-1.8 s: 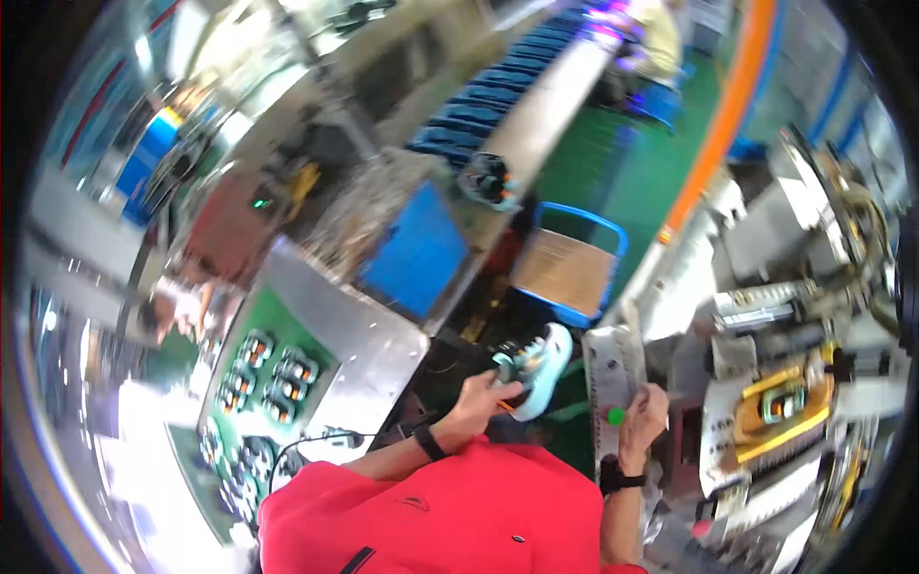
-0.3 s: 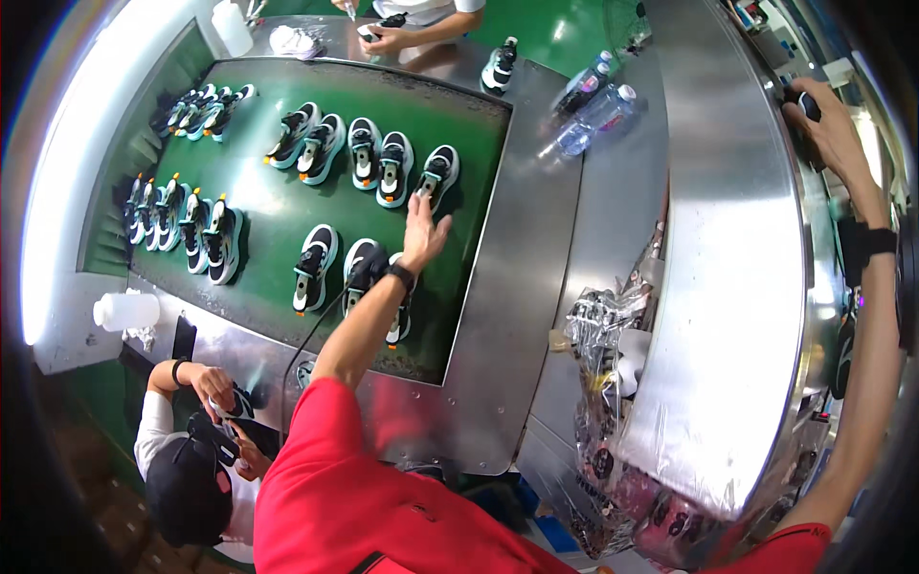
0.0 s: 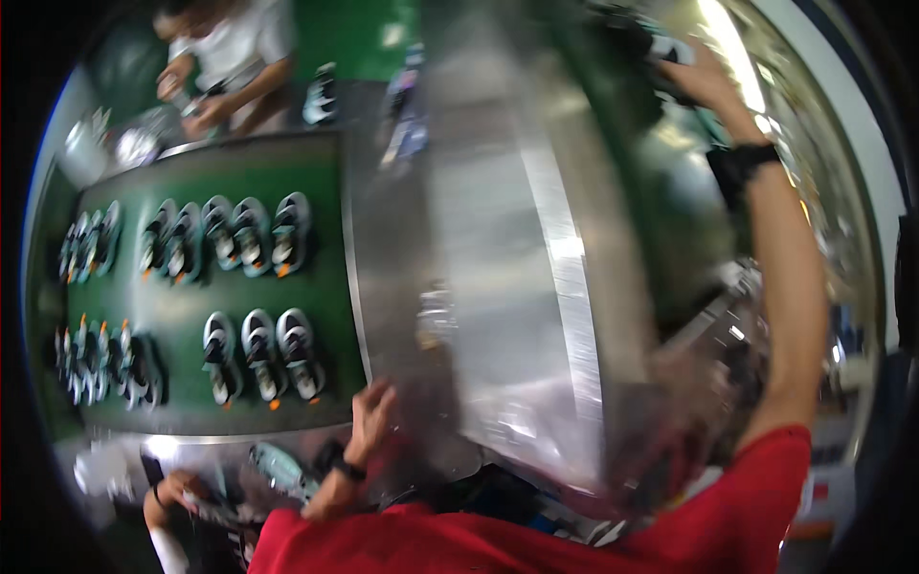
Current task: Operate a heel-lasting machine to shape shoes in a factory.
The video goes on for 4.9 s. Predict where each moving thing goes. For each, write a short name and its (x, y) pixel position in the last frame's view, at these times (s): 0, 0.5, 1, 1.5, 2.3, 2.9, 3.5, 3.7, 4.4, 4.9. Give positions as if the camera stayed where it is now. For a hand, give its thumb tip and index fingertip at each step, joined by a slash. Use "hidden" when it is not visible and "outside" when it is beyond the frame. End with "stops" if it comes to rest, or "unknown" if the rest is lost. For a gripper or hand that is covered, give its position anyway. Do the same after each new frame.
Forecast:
black and mint sneaker: (646, 50) (824, 396) outside outside outside outside hidden hidden hidden hidden
black and mint sneaker: hidden hidden outside outside outside outside outside (426, 515) (307, 246) hidden
black and mint sneaker: hidden hidden hidden hidden hidden hidden (745, 197) (745, 197) (764, 245) (814, 415)
left hand: (395, 398)/(388, 384) (587, 484)/(606, 480) outside outside outside outside (470, 554)/(459, 550) (405, 488)/(397, 490) (323, 269)/(301, 250) (492, 519)/(492, 515)
right hand: (654, 61)/(661, 53) (855, 396)/(857, 360) outside outside outside outside outside (645, 547)/(653, 541) (765, 263)/(768, 224) (780, 417)/(849, 410)

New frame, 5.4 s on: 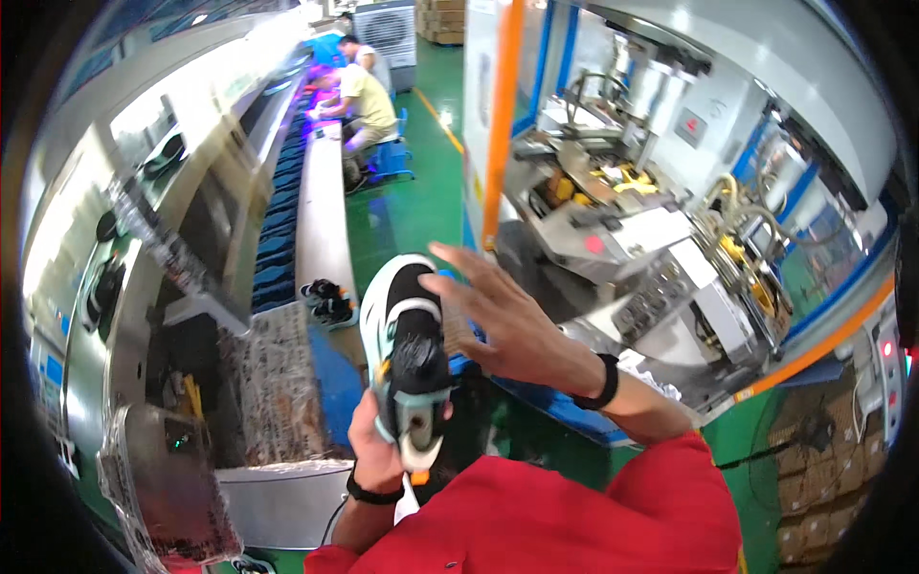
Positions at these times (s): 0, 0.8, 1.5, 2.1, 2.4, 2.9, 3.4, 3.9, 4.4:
black and mint sneaker: (406, 356) (737, 371) (716, 282) (661, 265) (661, 265) hidden hidden hidden hidden
black and mint sneaker: hidden (695, 280) (671, 281) (502, 364) (492, 425) (368, 549) outside outside outside
black and mint sneaker: hidden hidden hidden hidden hidden (70, 440) (70, 440) hidden (113, 468)
left hand: (357, 392)/(418, 362) (699, 297)/(680, 277) (659, 291)/(657, 293) (504, 386)/(493, 381) (492, 441)/(487, 441) (370, 547)/(375, 548) (336, 565)/outside (340, 573)/outside (303, 547)/(299, 549)
right hand: (462, 325)/(430, 285) (743, 381)/(754, 371) (723, 274)/(731, 277) (640, 270)/(638, 266) (563, 360)/(558, 354) (430, 279)/(424, 270) (69, 361)/(59, 345) (67, 411)/(65, 396) (110, 434)/(85, 420)

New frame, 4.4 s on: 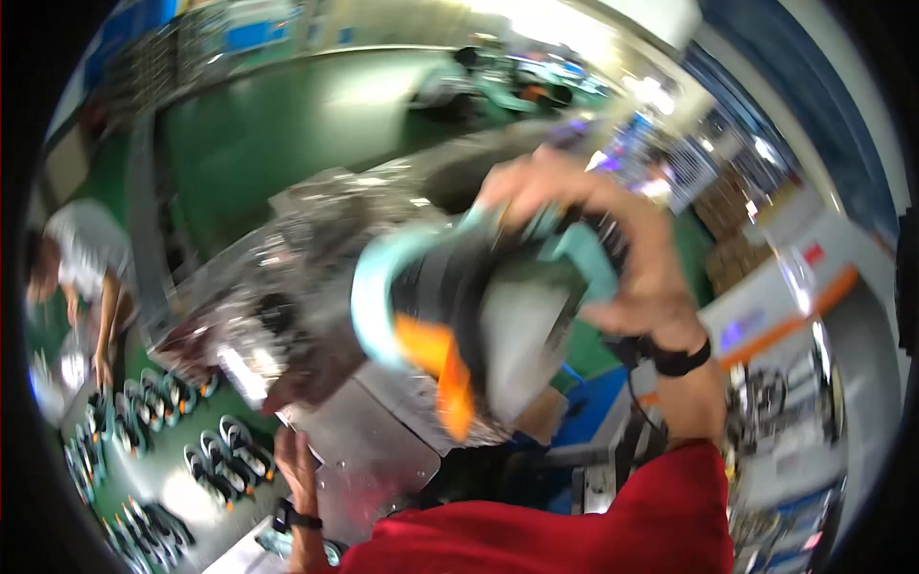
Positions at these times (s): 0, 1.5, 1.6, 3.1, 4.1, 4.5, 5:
black and mint sneaker: (481, 309) outside outside hidden hidden hidden hidden
black and mint sneaker: hidden (697, 522) (695, 524) (476, 524) (249, 435) (249, 432) hidden
black and mint sneaker: hidden hidden hidden (347, 110) (318, 94) (455, 64) (653, 478)
left hand: (301, 438)/(290, 431) (683, 531)/(684, 519) (684, 531)/(683, 519) (479, 530)/(469, 527) (274, 443)/(252, 449) (287, 443)/(254, 436) (647, 478)/(653, 473)
right hand: (549, 289)/(526, 210) outside outside (612, 511)/(613, 508) (324, 91)/(295, 66) outside (714, 436)/(701, 427)

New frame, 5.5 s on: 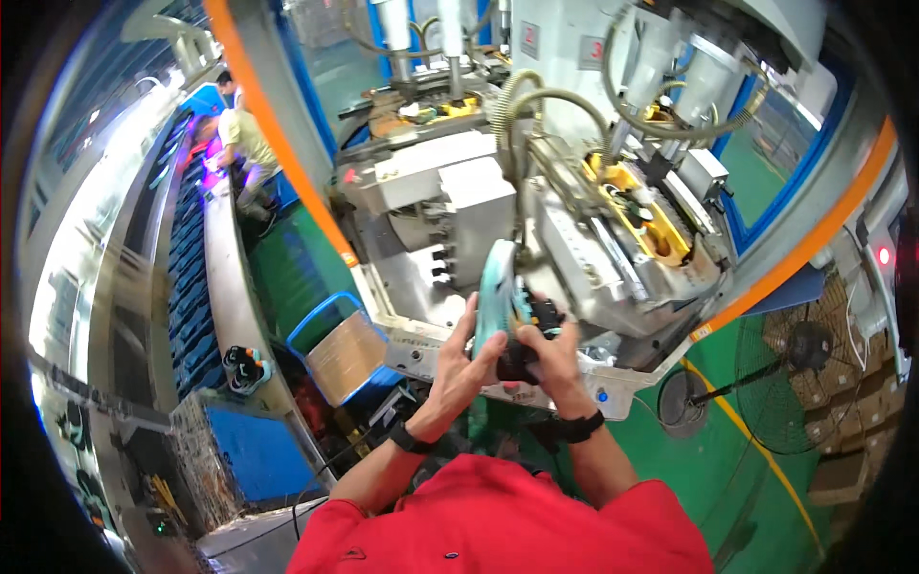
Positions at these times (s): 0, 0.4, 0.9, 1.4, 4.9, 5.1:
black and mint sneaker: (626, 205) (592, 199) (558, 203) (330, 297) outside outside
black and mint sneaker: (510, 309) (678, 310) (675, 224) (557, 208) hidden hidden
left hand: (501, 336)/(476, 297) (600, 216)/(575, 206) (550, 209)/(551, 213) (323, 350)/(326, 338) outside outside
right hand: (520, 329)/(527, 298) (689, 315)/(703, 297) (679, 211)/(690, 205) (550, 187)/(568, 184) unknown

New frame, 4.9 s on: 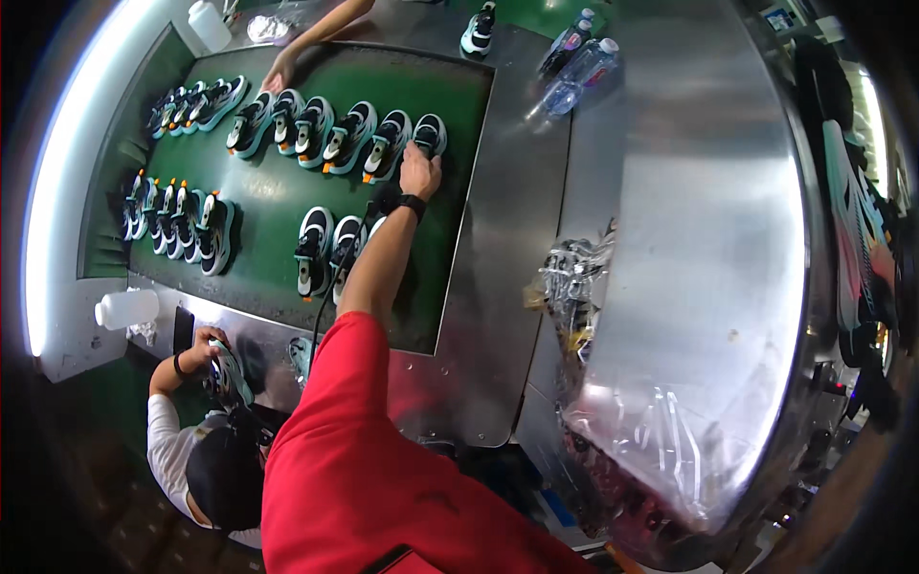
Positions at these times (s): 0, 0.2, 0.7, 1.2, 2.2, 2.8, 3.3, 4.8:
black and mint sneaker: (854, 230) (858, 246) outside outside outside outside outside hidden
left hand: (440, 159)/(414, 144) (457, 228)/(434, 203) outside/(622, 551) outside outside outside/(550, 570) (489, 555)/(485, 543) (513, 450)/(512, 451)
right hand: (879, 259)/(888, 219) (882, 273)/(890, 245) outside outside outside outside (505, 560)/(510, 560) unknown

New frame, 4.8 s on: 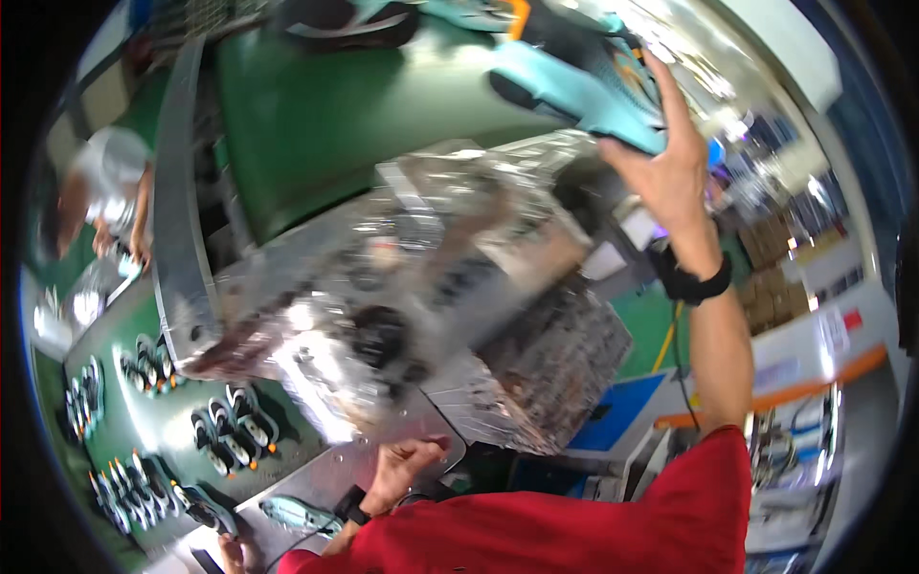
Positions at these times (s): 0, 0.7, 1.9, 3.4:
black and mint sneaker: hidden hidden (671, 573) (636, 523)
black and mint sneaker: (582, 75) (702, 546) outside (713, 570)
left hand: (430, 446)/(440, 447) (687, 535)/(692, 522) (673, 573)/(668, 573) (632, 532)/(628, 526)
right hand: (606, 142)/(644, 55) outside/(708, 549) outside (757, 564)/(763, 568)

